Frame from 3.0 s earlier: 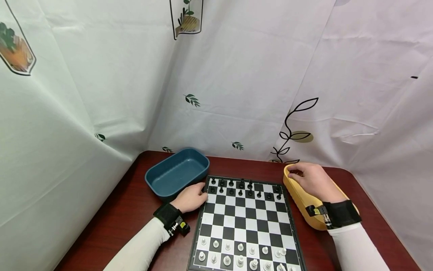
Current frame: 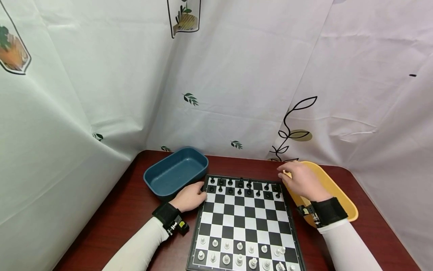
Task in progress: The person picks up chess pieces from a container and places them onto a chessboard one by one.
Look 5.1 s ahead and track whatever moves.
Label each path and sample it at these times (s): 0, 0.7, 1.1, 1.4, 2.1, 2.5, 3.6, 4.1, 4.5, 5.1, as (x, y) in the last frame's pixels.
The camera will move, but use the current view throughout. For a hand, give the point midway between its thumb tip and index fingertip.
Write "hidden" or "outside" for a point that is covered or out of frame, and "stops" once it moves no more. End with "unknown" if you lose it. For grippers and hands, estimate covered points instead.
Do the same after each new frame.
black chess piece: (299, 175) (299, 175) (299, 175) (299, 175) (300, 175) (299, 175) hidden (299, 185) (301, 183) (305, 174)
right hand: (282, 174) (303, 166) (303, 170) (301, 173) (300, 178) (300, 180) (306, 192) (304, 189) (302, 187) (304, 179)

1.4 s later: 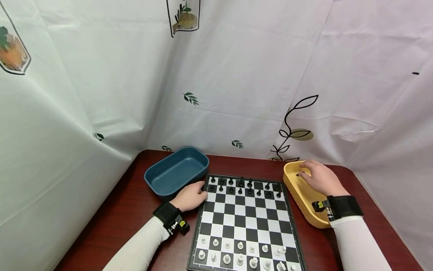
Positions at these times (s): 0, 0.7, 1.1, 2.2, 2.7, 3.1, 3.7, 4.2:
black chess piece: (298, 175) (301, 175) (300, 174) hidden (300, 184) (302, 183) (306, 174) (299, 163)
right hand: (302, 172) (301, 177) (301, 179) (308, 192) (306, 189) (303, 187) (305, 179) (299, 165)

